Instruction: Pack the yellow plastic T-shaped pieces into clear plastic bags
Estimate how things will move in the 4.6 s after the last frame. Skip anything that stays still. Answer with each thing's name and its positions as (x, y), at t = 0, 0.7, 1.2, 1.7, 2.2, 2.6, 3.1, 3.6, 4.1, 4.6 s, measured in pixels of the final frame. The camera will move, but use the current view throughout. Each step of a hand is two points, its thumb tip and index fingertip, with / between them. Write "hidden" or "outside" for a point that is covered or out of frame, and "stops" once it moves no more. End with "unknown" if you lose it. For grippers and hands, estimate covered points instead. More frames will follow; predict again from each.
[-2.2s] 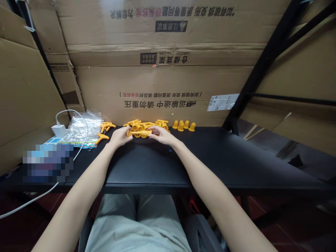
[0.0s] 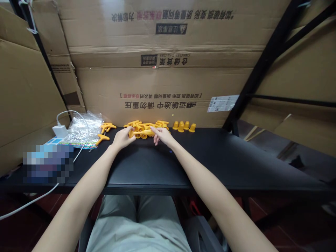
yellow T-shaped corkscrew handle: (133, 133) (133, 133) (133, 133) (133, 133) (133, 133) (133, 133) (133, 133) (134, 133) (141, 124) (135, 114)
yellow flared plastic sleeve: (149, 132) (148, 131) (146, 132) (147, 132) (146, 131) (146, 132) (147, 132) (147, 132) (155, 124) (144, 120)
yellow T-shaped corkscrew handle: (102, 139) (102, 139) (102, 139) (102, 139) (102, 139) (102, 139) (102, 139) (102, 139) (101, 138) (117, 136)
left hand: (133, 136)/(134, 131) (134, 136)/(134, 130) (134, 136)/(133, 131) (136, 136)/(133, 131) (136, 136)/(133, 131) (137, 137)/(133, 132) (137, 137)/(134, 131) (138, 137)/(135, 130) (115, 138)/(113, 132) (116, 137)/(119, 135)
right hand: (149, 127)/(153, 135) (150, 128)/(152, 132) (149, 133)/(148, 127) (149, 130)/(148, 129) (148, 135)/(148, 129) (148, 130)/(150, 134) (149, 128)/(151, 134) (150, 127)/(149, 131) (158, 122)/(159, 124) (140, 123)/(144, 118)

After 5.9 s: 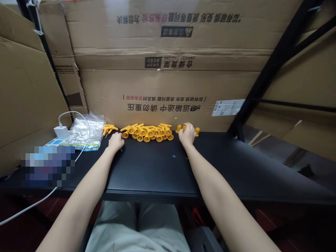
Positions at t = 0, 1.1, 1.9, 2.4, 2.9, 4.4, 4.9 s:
yellow T-shaped corkscrew handle: (121, 141) (126, 143) (126, 144) (126, 144) (126, 144) (128, 137) (127, 138)
yellow flared plastic sleeve: (184, 128) (185, 130) (185, 130) (185, 130) (185, 130) (151, 136) (151, 135)
left hand: (121, 139)/(123, 139) (122, 141)/(123, 140) (130, 134)/(130, 127) (126, 133)/(130, 130) unknown
right hand: (182, 129)/(182, 124) (179, 137)/(181, 134) (179, 138)/(181, 135) (179, 137)/(181, 135) (179, 137)/(181, 135) (154, 140)/(150, 134) (155, 138)/(150, 133)

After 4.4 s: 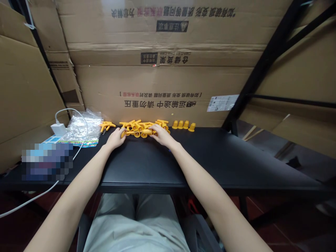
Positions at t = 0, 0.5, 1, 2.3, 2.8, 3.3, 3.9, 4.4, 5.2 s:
yellow T-shaped corkscrew handle: (125, 133) (125, 134) (127, 133) (131, 131) stops
left hand: (125, 135)/(127, 132) (125, 136)/(127, 133) (128, 135)/(129, 132) (130, 135)/(131, 131) (131, 135)/(132, 131) (131, 135)/(132, 130) (133, 135)/(133, 131) (135, 133)/(133, 131) (132, 130)/(133, 130)
right hand: (151, 135)/(147, 130) (151, 133)/(147, 128) (149, 135)/(145, 128) (146, 134)/(147, 130) (147, 130)/(148, 131) (147, 131)/(150, 133) (148, 131)/(148, 127) (148, 133)/(148, 128) (147, 133)/(147, 129)

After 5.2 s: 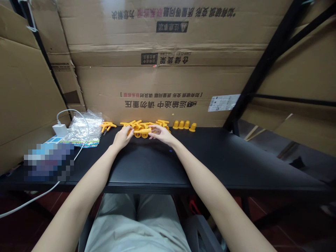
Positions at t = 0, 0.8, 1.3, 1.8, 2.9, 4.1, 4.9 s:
yellow T-shaped corkscrew handle: (134, 131) (135, 131) (151, 116) (148, 116) hidden hidden hidden
yellow flared plastic sleeve: (146, 131) (147, 131) (162, 121) (154, 123) hidden hidden hidden
yellow T-shaped corkscrew handle: hidden hidden (106, 127) (106, 127) (106, 127) (108, 125) (114, 133)
left hand: (133, 130)/(134, 131) (133, 129)/(135, 130) (133, 129)/(133, 122) (133, 130)/(133, 127) (112, 135)/(106, 132) (113, 128)/(115, 126) (117, 124)/(118, 128)
right hand: (148, 134)/(148, 130) (149, 124)/(150, 134) (161, 119)/(164, 121) (150, 125)/(153, 120) (189, 130)/(186, 128) stops

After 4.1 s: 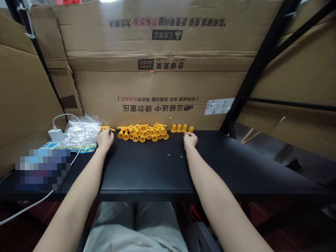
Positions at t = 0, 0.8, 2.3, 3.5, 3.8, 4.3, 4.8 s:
yellow T-shaped corkscrew handle: (105, 130) (111, 138) (122, 138) (128, 138) stops
yellow flared plastic sleeve: (191, 130) (190, 130) (154, 126) (142, 138) (142, 137) stops
left hand: (111, 132)/(112, 130) (114, 129)/(115, 132) (124, 139)/(125, 137) (131, 140)/(132, 138) (131, 138)/(130, 133) (130, 138)/(130, 134) (130, 140)/(131, 137)
right hand: (186, 135)/(184, 133) (184, 133)/(186, 131) (154, 131)/(155, 124) (146, 141)/(142, 134) (146, 141)/(142, 134) (147, 140)/(144, 133) (146, 137)/(145, 132)

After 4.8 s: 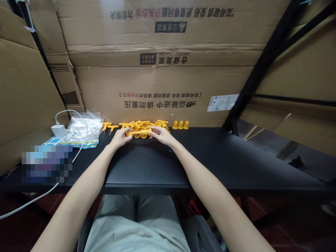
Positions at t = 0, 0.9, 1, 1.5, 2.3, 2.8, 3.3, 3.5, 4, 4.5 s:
yellow T-shaped corkscrew handle: (132, 133) (132, 133) (133, 133) (132, 132) (132, 132) (132, 132) (132, 132) (134, 122) (136, 114) (136, 121)
yellow flared plastic sleeve: (146, 132) (146, 132) (147, 132) (145, 131) (146, 130) (145, 131) (145, 131) (149, 124) (144, 120) hidden
left hand: (132, 136)/(133, 133) (132, 136)/(134, 132) (133, 135)/(135, 132) (131, 135)/(132, 131) (134, 135)/(133, 131) (133, 135)/(133, 131) (133, 135)/(134, 128) (130, 133)/(125, 121) (118, 136)/(116, 133) (120, 135)/(119, 136)
right hand: (148, 133)/(146, 128) (149, 128)/(152, 136) (150, 125)/(152, 137) (147, 135)/(146, 126) (147, 134)/(147, 127) (148, 134)/(148, 128) (148, 134)/(149, 128) (152, 129)/(154, 122) (145, 123)/(140, 118) (141, 127)/(135, 122)

